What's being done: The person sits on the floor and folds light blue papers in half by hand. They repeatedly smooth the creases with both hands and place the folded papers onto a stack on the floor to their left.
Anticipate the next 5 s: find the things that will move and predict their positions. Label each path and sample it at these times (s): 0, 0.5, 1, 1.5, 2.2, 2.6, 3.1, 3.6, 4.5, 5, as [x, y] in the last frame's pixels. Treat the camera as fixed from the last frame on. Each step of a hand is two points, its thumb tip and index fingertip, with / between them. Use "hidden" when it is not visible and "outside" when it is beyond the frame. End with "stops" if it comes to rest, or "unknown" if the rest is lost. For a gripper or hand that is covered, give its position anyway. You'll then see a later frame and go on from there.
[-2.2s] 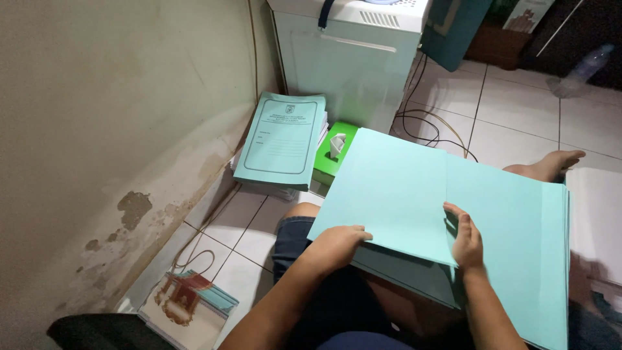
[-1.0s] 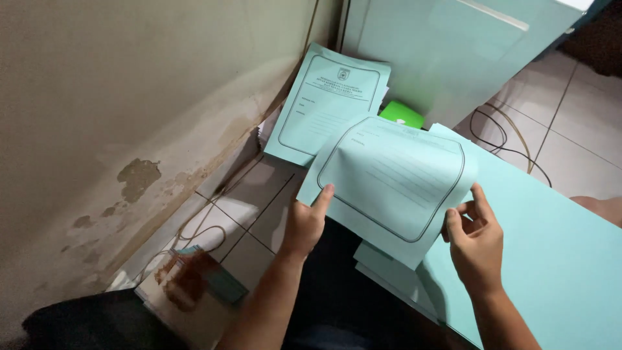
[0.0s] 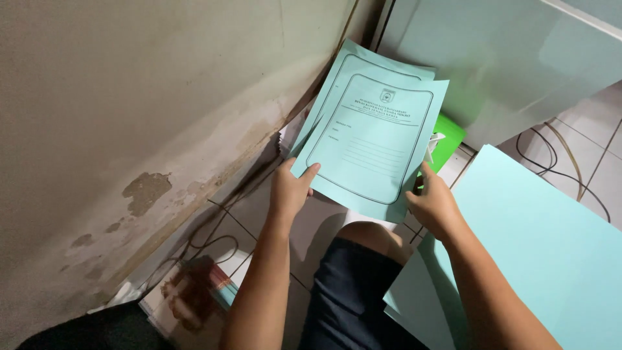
light blue printed paper folder: [371, 141] [363, 120] stops
light blue printed paper folder: [539, 267] [539, 267] [539, 267] [539, 267] [539, 267] [463, 257] [475, 263] [478, 264] [479, 265] [471, 266]
left hand: [316, 165]/[297, 164] [300, 163]/[295, 160] [300, 159]/[281, 150] [346, 191]/[320, 170] outside outside outside outside outside outside
right hand: [403, 191]/[420, 161] [396, 170]/[412, 145] [391, 175]/[413, 157] [454, 242]/[473, 212] outside outside outside outside outside outside

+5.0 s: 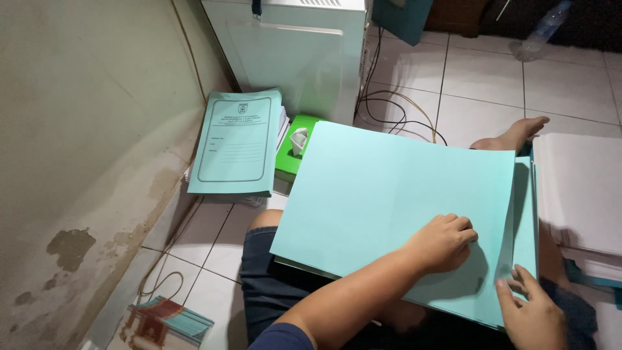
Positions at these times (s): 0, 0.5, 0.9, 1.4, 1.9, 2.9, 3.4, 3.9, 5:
light blue printed paper folder: [400, 222] [411, 219] [379, 209] [352, 212] [353, 213] [350, 218] [348, 212] [353, 217] [355, 210]
left hand: [462, 242]/[470, 241] [305, 193]/[286, 181] [261, 199]/[261, 202] [441, 235]/[446, 205] [446, 218]/[448, 192] [439, 213]/[437, 187] stops
right hand: [501, 281]/[515, 266] [510, 272]/[513, 257] [490, 261]/[488, 244] [448, 271]/[441, 251] [443, 244]/[451, 213] [439, 171]/[441, 151] [447, 277]/[447, 243] [442, 173]/[444, 151] [450, 253]/[466, 240]

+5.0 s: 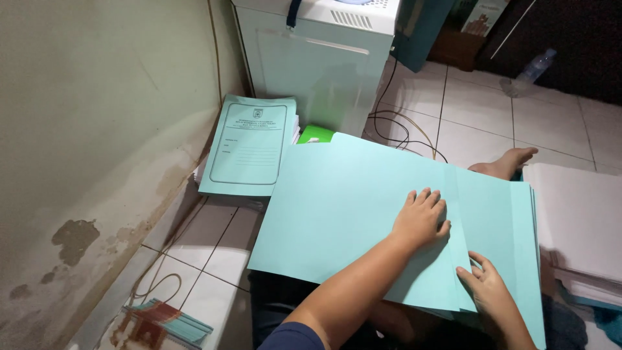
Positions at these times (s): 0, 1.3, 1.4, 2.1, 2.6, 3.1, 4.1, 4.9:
light blue printed paper folder: [362, 222] [409, 214] [409, 212] [400, 225] [399, 228] [408, 233] stops
left hand: [447, 224]/[442, 203] [366, 205]/[355, 197] [364, 206]/[356, 201] [355, 224]/[343, 198] [423, 226]/[410, 195] [418, 224]/[410, 195] [382, 166]/[365, 148] [400, 227]/[389, 198]
right hand: [461, 266]/[472, 255] [456, 258]/[469, 244] [450, 260]/[461, 243] [445, 269]/[447, 252] [418, 260]/[428, 230] [419, 184]/[432, 169] [406, 186]/[422, 170] [422, 222]/[442, 205]

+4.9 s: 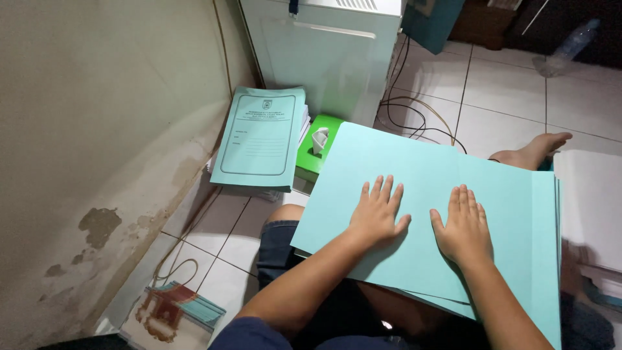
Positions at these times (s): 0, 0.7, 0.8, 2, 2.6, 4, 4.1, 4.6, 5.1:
light blue printed paper folder: [413, 219] [410, 220] [412, 220] [409, 217] [431, 212] [256, 127] [256, 126] [253, 131] [253, 131]
left hand: [407, 215]/[397, 184] [401, 294]/[375, 230] [408, 291]/[377, 228] [405, 302]/[412, 247] [393, 259]/[405, 266] [215, 161]/[210, 155] [214, 160]/[210, 154] [225, 158]/[211, 150] [433, 242]/[437, 235]
right hand: [431, 210]/[455, 193] [427, 163]/[443, 145] [435, 171]/[452, 151] [429, 224]/[450, 202] [449, 255]/[438, 245] [287, 143]/[294, 126] [287, 145]/[295, 127] [287, 153]/[311, 130] [514, 264]/[536, 256]

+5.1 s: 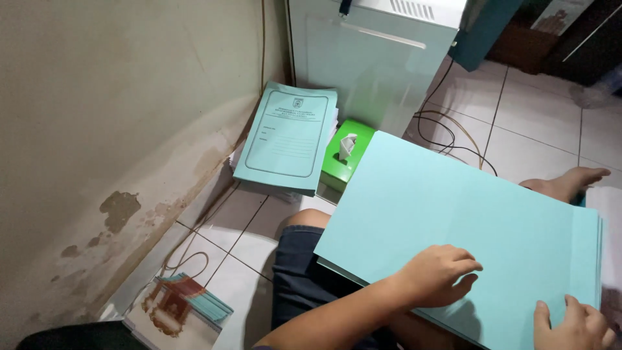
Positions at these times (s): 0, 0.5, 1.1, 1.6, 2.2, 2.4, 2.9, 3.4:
light blue paper sheet: [462, 238] [462, 238] [462, 238] [465, 240] [434, 218] [400, 212] [398, 220] [380, 228]
left hand: [471, 275]/[475, 269] [467, 268]/[473, 263] [374, 221]/[339, 194] [354, 200]/[346, 193] [287, 198]/[286, 197] [276, 192]/[275, 198] [278, 197]/[274, 197] [481, 239]/[479, 224]
right hand: [544, 304]/[570, 299] [547, 308]/[589, 310] [446, 292]/[456, 264] [457, 293]/[466, 268] [502, 280]/[526, 264] [511, 277]/[541, 263] [499, 284]/[518, 260] [479, 290]/[481, 270]

